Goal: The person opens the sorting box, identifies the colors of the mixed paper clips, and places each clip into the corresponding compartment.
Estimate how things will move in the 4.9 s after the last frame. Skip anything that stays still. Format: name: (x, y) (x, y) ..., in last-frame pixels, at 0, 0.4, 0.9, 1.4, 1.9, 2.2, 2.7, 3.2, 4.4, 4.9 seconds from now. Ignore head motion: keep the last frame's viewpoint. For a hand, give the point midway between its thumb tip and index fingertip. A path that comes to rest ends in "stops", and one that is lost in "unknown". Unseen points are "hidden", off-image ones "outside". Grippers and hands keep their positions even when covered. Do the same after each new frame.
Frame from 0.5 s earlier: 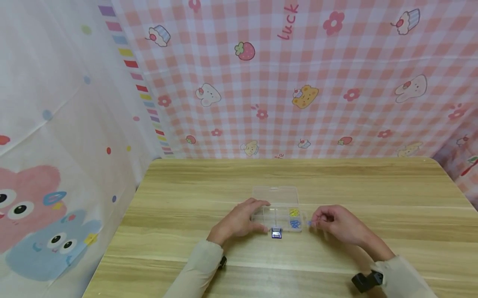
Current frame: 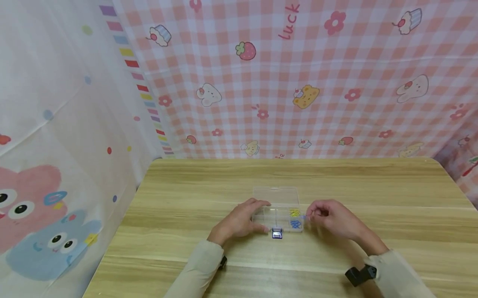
right hand: (305, 215) (300, 214) (298, 215) (298, 216) (319, 215) (327, 216) (326, 217) (328, 220) (330, 220) (322, 214)

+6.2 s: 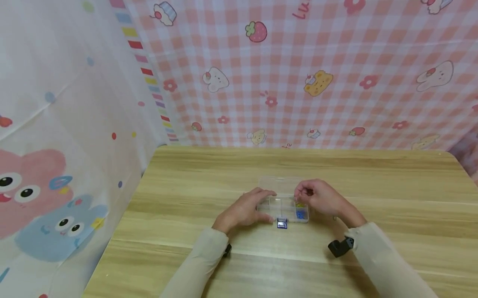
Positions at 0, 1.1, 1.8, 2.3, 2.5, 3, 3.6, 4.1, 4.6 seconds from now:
green paper clip: (335, 218) (335, 218) (335, 218) (335, 216) (335, 217) (333, 217) (332, 218) (325, 207) (306, 200)
right hand: (294, 196) (299, 197) (328, 207) (329, 211) (329, 212) (330, 213) (329, 213) (322, 202) (306, 196)

